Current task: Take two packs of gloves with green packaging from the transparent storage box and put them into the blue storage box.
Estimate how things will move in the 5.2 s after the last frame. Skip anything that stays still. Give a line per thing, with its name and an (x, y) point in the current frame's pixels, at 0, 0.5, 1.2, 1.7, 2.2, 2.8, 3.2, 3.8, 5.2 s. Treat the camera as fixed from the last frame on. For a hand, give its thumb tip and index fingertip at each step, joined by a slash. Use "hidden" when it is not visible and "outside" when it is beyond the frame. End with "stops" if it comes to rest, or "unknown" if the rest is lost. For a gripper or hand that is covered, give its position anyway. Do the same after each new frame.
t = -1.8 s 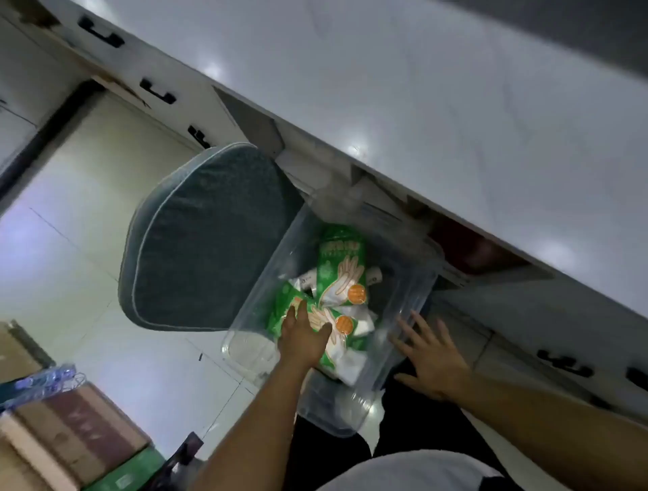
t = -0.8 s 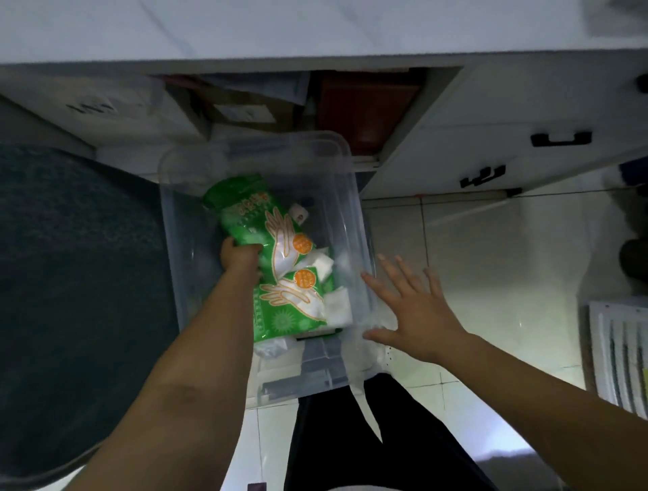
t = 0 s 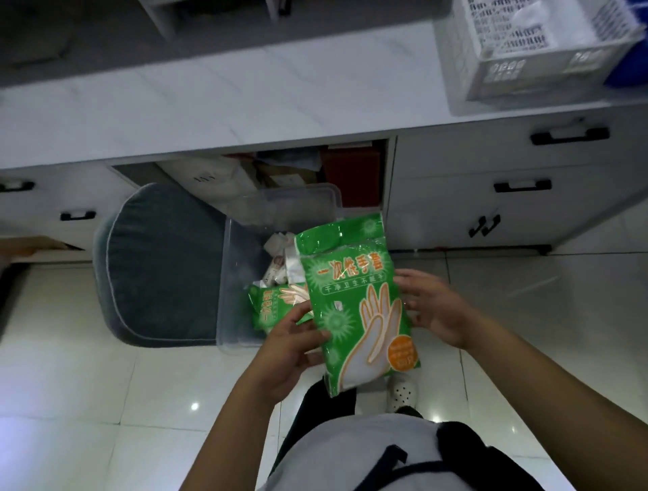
green glove pack: (356, 302) (402, 303) (336, 296) (326, 298) (374, 312) (451, 284) (484, 320) (544, 386) hidden
green glove pack: (279, 305) (279, 305) (279, 300) (279, 301) (275, 283) (381, 267) (438, 282) (499, 302) outside
left hand: (331, 339)/(329, 306) (363, 334)/(367, 303) (277, 293)/(286, 305) (288, 305)/(280, 310) (274, 297)/(275, 299) (343, 257)/(360, 238) (395, 270)/(404, 246) (447, 285)/(452, 261) (604, 238)/(601, 217)
right hand: (392, 284)/(380, 280) (432, 317)/(422, 294) (354, 313)/(347, 290) (344, 318)/(345, 303) (389, 333)/(390, 317) (437, 294)/(438, 270) (470, 309)/(463, 287) (596, 311)/(537, 312) outside

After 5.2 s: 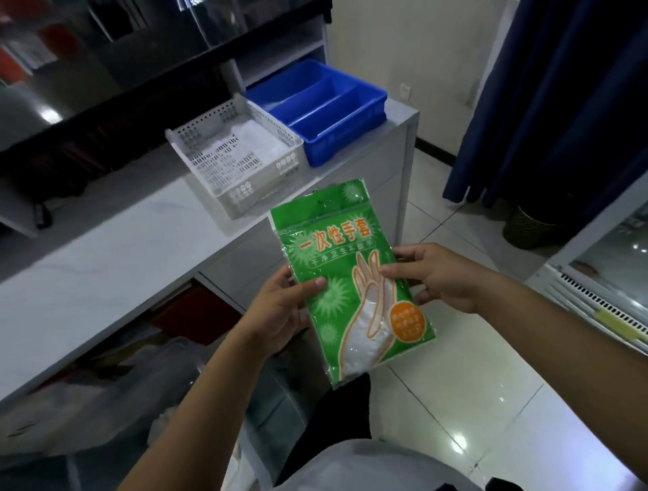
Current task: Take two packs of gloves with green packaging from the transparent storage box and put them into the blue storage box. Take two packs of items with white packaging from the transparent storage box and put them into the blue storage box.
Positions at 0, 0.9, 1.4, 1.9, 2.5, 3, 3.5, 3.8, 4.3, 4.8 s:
green glove pack: (351, 281) (288, 52) (314, 30) (295, 14) (293, 53) (290, 50) (294, 35) (294, 35) hidden hidden
left hand: (323, 286)/(324, 266) (279, 73)/(292, 80) (281, 61)/(287, 73) (263, 59)/(262, 52) (259, 91)/(259, 89) (294, 90)/(274, 77) (298, 82)/(274, 68) (288, 113)/(254, 110) (302, 237)/(263, 249) (325, 364)/(282, 395)
right hand: (381, 272)/(371, 265) (352, 105)/(343, 108) (353, 55)/(345, 60) (322, 30)/(315, 25) (313, 56)/(310, 56) (308, 81)/(300, 67) (313, 72)/(303, 55) (296, 96)/(275, 90) (301, 190)/(270, 197) (326, 320)/(296, 318)

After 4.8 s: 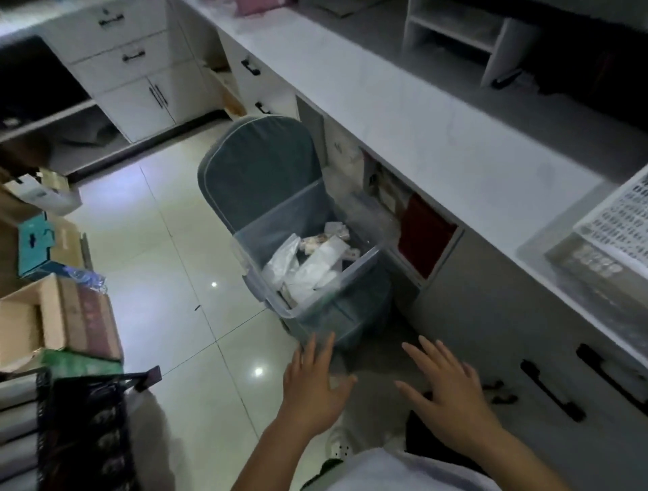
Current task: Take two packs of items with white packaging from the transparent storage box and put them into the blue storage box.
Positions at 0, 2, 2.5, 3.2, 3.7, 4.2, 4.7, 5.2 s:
white pack of plastic bags: (281, 260) (290, 254) (305, 247) (305, 281) (303, 305) (310, 269) (323, 283) (351, 319)
white pack of plastic bags: (317, 267) (317, 267) (317, 267) (320, 262) (320, 273) (318, 265) (323, 277) (363, 291)
left hand: (354, 372)/(329, 327) (286, 248)/(289, 248) (297, 247)/(309, 246) (309, 251)/(310, 253) (309, 268)/(309, 267) (296, 249)/(306, 244) (297, 274)/(324, 270) (372, 296)/(400, 288)
right hand: (397, 379)/(402, 340) (304, 280)/(326, 273) (313, 242)/(321, 241) (309, 277)/(320, 279) (307, 304)/(317, 300) (317, 266)/(329, 264) (326, 276)/(342, 272) (368, 323)/(387, 316)

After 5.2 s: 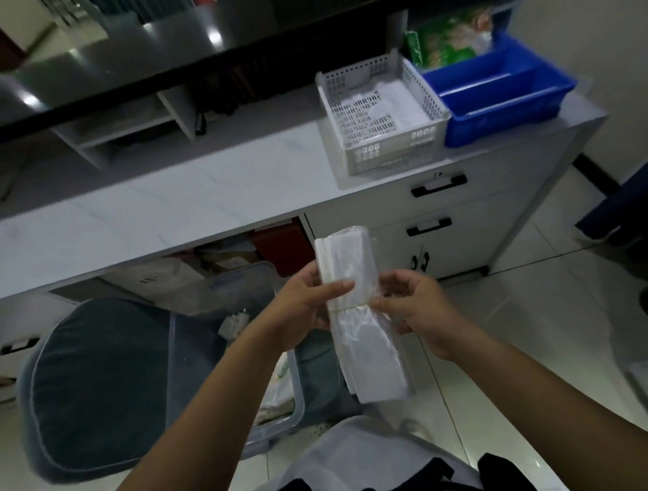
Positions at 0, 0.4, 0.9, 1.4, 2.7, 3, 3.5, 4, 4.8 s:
white pack of plastic bags: (361, 314) (391, 304) (439, 295) (459, 221) (467, 73) (456, 99) (452, 98) (444, 97) (444, 97)
white pack of plastic bags: (330, 302) (378, 296) hidden hidden hidden hidden hidden hidden hidden
left hand: (353, 282)/(351, 261) (398, 277)/(389, 260) (458, 265)/(451, 255) (420, 190)/(424, 173) (449, 49)/(468, 30) (444, 73)/(454, 60) (440, 68)/(448, 55) (459, 70)/(447, 40) (418, 195)/(367, 209)
right hand: (370, 301)/(369, 283) (425, 326)/(425, 278) (487, 341)/(476, 310) (508, 242)/(504, 230) (508, 35)/(497, 33) (497, 58)/(483, 57) (497, 52)/(478, 49) (489, 53)/(479, 31) (414, 160)/(378, 154)

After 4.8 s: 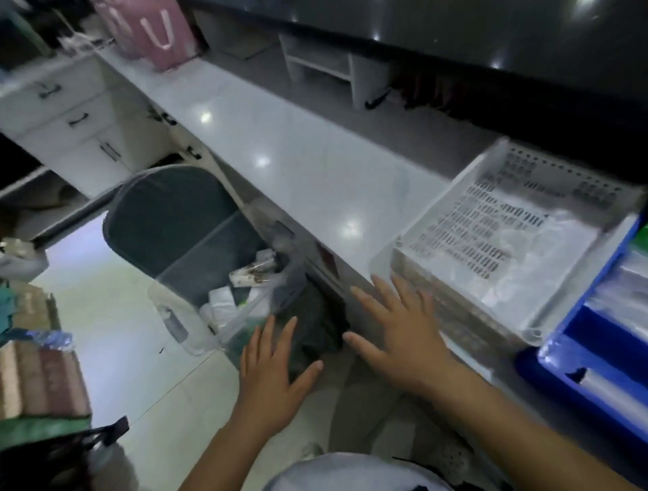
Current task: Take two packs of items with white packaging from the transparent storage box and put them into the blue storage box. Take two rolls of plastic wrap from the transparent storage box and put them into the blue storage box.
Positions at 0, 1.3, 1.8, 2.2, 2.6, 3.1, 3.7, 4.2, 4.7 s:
roll of plastic wrap: (258, 279) (258, 279) (258, 279) (260, 277) (240, 272) (229, 266) (248, 290) (248, 289) (155, 414)
roll of plastic wrap: (253, 269) (253, 269) (253, 269) (253, 269) (253, 269) (253, 269) (258, 268) (221, 277) (139, 345)
left hand: (317, 359)/(291, 312) (180, 315)/(180, 291) (233, 281)/(241, 269) (238, 285)/(247, 276) (226, 286)/(234, 274) (209, 286)/(222, 268) (247, 273)/(251, 265) (218, 279)/(225, 271) (120, 347)/(153, 324)
right hand: (344, 331)/(349, 283) (232, 312)/(247, 294) (237, 312)/(249, 294) (234, 310)/(247, 297) (217, 262)/(244, 247) (219, 256)/(239, 237) (235, 294)/(253, 276) (238, 299)/(254, 279) (140, 407)/(180, 390)

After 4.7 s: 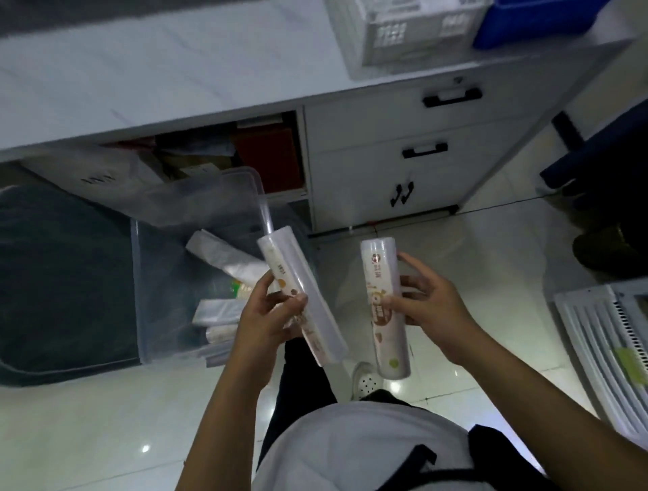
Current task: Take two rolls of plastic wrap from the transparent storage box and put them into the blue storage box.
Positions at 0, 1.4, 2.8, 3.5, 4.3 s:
roll of plastic wrap: (385, 308) (638, 43) outside hidden hidden
roll of plastic wrap: (302, 296) outside outside outside outside
left hand: (306, 296)/(287, 268) outside outside outside outside
right hand: (383, 302)/(392, 252) (634, 40)/outside outside (613, 5)/outside outside

